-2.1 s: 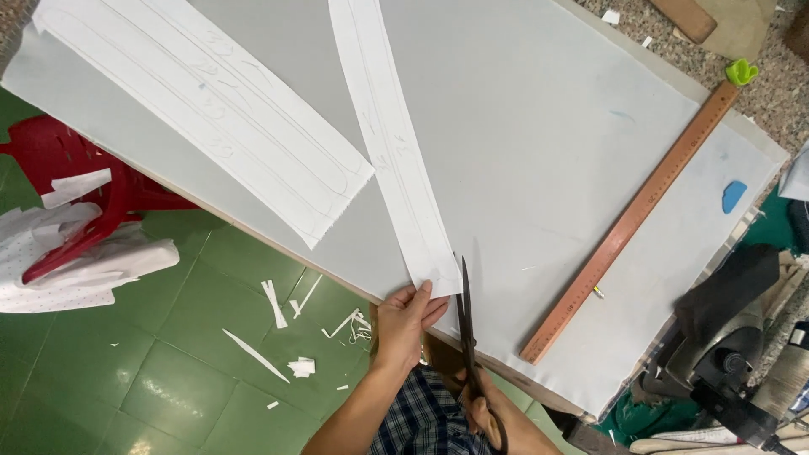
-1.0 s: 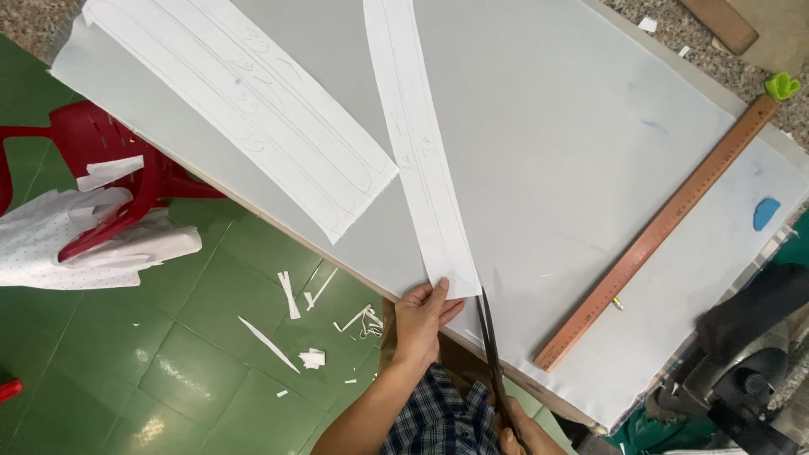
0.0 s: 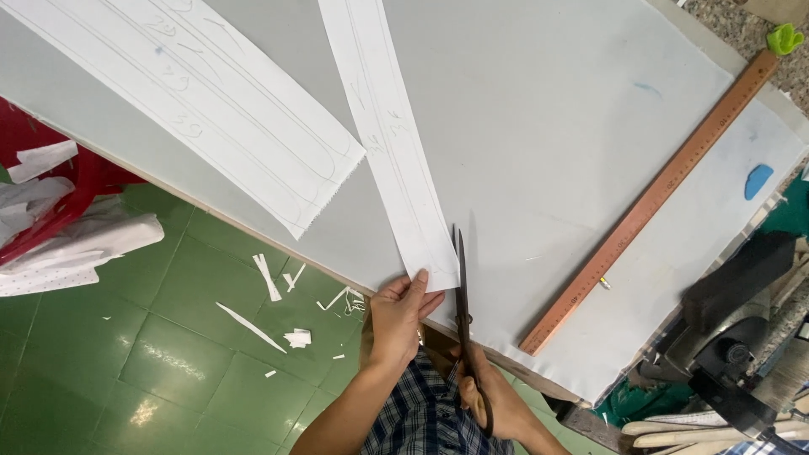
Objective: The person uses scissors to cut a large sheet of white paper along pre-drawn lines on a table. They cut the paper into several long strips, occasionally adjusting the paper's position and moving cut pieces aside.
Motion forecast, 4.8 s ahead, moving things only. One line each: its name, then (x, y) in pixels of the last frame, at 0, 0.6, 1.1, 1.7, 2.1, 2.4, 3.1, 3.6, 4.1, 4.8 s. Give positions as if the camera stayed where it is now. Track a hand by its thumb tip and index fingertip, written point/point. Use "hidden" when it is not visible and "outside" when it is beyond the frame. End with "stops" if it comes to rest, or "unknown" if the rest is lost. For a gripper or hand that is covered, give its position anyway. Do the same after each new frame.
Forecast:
large black scissors: (464, 321) (468, 321) (471, 322) (479, 321) (482, 319) (495, 327) (471, 287) (472, 287) (453, 245) (451, 244)
narrow white pattern strip: (391, 136) (389, 135) (389, 136) (389, 137) (390, 139) (390, 133) (391, 133) (394, 132) (386, 128) (379, 117)
left hand: (424, 275)/(429, 274) (423, 274)/(429, 279) (423, 276)/(428, 286) (424, 275)/(429, 277) (422, 275)/(428, 288) (423, 273)/(430, 277) (423, 274)/(429, 279) (424, 271)/(431, 277) (419, 294)/(398, 320) (395, 150)/(384, 91)
right hand: (463, 378)/(449, 349) (468, 374)/(456, 358) (472, 372)/(463, 361) (481, 373)/(477, 362) (487, 373)/(484, 360) (508, 382)/(509, 383) (472, 340)/(471, 334) (471, 336)/(475, 340) (454, 299)/(445, 284) (449, 295)/(454, 303)

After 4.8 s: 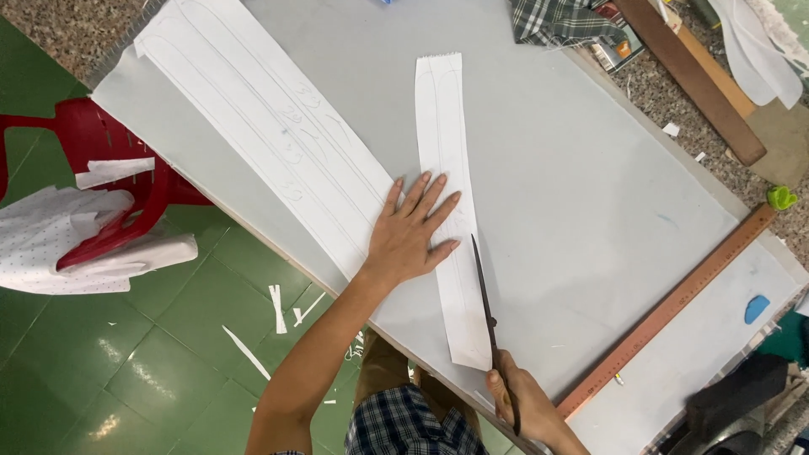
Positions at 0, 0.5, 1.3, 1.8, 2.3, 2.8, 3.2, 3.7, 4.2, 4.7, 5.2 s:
large black scissors: (490, 324) (492, 326) (483, 287) (483, 290) (475, 254) (475, 254) (467, 224) (468, 228) (466, 224) (467, 224) (465, 201)
narrow white pattern strip: (449, 215) (449, 215) (449, 215) (449, 215) (449, 215) (449, 215) (449, 215) (442, 195) (440, 170) stops
left hand: (460, 241)/(459, 193) (458, 239)/(458, 192) (454, 233)/(452, 185) (455, 233)/(450, 184) (453, 232)/(445, 179) (454, 236)/(444, 181) (444, 206)/(436, 160) (440, 125)/(451, 82) (440, 121)/(454, 83) (440, 117)/(453, 84) (437, 117)/(447, 69)
right hand: (487, 371)/(485, 377) (489, 373)/(492, 386) (475, 330)/(474, 335) (475, 334)/(477, 344) (462, 295)/(467, 307) (465, 295)/(473, 311) (454, 261)/(457, 280) (458, 266)/(464, 286) (452, 259)/(452, 268) (453, 258)/(458, 281) (455, 237)/(462, 258)

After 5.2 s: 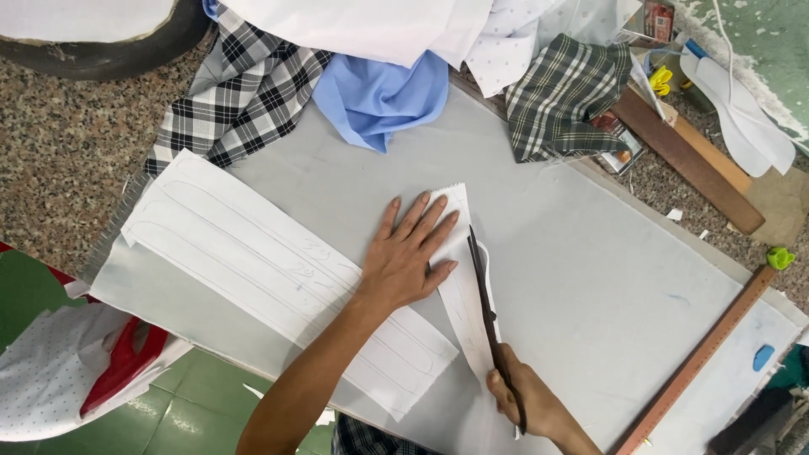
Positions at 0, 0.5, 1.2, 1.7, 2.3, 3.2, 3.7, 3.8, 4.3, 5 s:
large black scissors: (489, 318) (513, 346) (483, 285) (480, 276) (482, 276) (484, 285) (482, 282) (482, 282) (485, 282) (483, 268)
narrow white pattern strip: (468, 316) (473, 315) (462, 298) stops
left hand: (455, 260)/(458, 212) (462, 253)/(460, 201) (449, 240)/(448, 191) (447, 241)/(446, 190) (448, 240)/(445, 189) stops
right hand: (489, 370)/(495, 378) (534, 398)/(512, 399) (480, 335)/(483, 340) (473, 324)/(478, 329) (480, 325)/(483, 333) (481, 335)/(484, 337) (479, 331)/(480, 329) (481, 329)/(481, 334) (483, 327)/(490, 339) (483, 316)/(491, 325)

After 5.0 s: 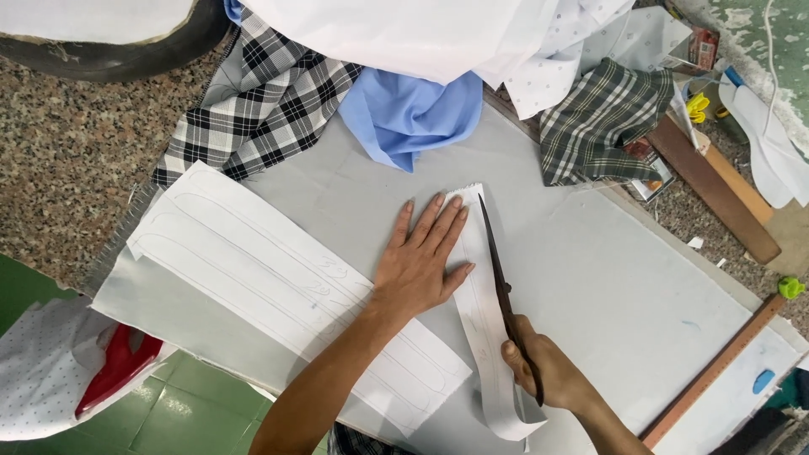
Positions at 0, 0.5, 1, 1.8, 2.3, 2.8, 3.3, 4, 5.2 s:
large black scissors: (503, 289) (502, 281) (505, 279) (619, 358) (638, 399) (598, 445) outside outside outside
narrow white pattern strip: (480, 316) (480, 316) (480, 316) (480, 316) (480, 316) (486, 336) (500, 351) (505, 376) (502, 373)
thin white paper offcut: (512, 316) (512, 316) (512, 316) (523, 348) (283, 372) stops
left hand: (474, 264)/(467, 208) (474, 264)/(466, 207) (473, 265)/(465, 207) (506, 261)/(502, 265) outside outside outside outside outside
right hand: (502, 341)/(508, 347) (501, 333)/(508, 341) (508, 329)/(512, 333) (591, 393)/(595, 399) (606, 434)/(596, 420) outside outside outside outside

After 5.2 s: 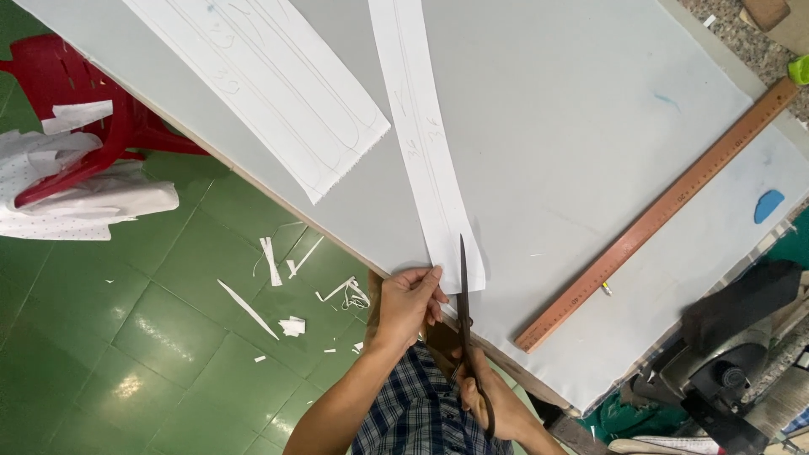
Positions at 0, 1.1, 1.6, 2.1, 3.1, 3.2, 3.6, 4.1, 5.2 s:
large black scissors: (464, 324) (472, 326) (477, 326) (484, 322) (464, 286) (465, 287) (468, 288) (450, 248) (439, 210)
narrow white pattern strip: (423, 139) (425, 143) (425, 143) (424, 146) (421, 119) stops
left hand: (439, 270)/(445, 276) (440, 271)/(446, 280) (439, 270)/(446, 280) (441, 271)/(448, 281) (422, 200)/(413, 149) (421, 199)/(413, 149) (420, 198)/(411, 148) (417, 195)/(409, 145) (395, 96)/(386, 41)
right hand: (461, 378)/(450, 351) (472, 376)/(464, 360) (479, 377)/(475, 367) (493, 374)/(481, 363) (464, 337)/(459, 334) (461, 333)/(461, 340) (466, 334)/(461, 335) (442, 294)/(448, 299) (429, 253)/(430, 260)

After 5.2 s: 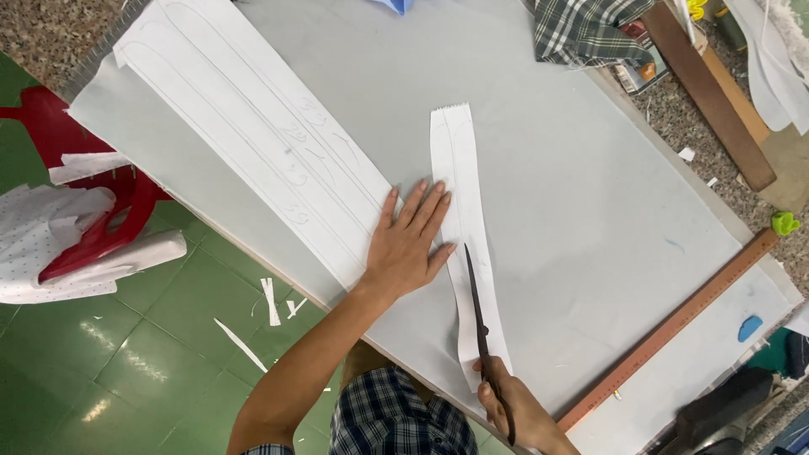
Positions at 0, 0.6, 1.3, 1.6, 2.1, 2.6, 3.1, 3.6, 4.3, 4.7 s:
large black scissors: (482, 332) (481, 329) (472, 297) (468, 278) (466, 272) (465, 263) (467, 266) (461, 222) (467, 220) (472, 221)
left hand: (455, 243)/(448, 193) (453, 242)/(447, 193) (454, 242)/(446, 192) (452, 243)/(445, 191) (443, 186)/(439, 131) (442, 187)/(438, 130) (444, 186)/(434, 122) stops
right hand: (478, 382)/(472, 378) (477, 377)/(469, 377) (461, 339)/(465, 348) (463, 322)/(458, 323) (459, 316)/(456, 318) (457, 304)/(459, 318) (462, 310)/(453, 312) (449, 264)/(454, 276) (460, 261)/(465, 273) (466, 262)/(470, 272)

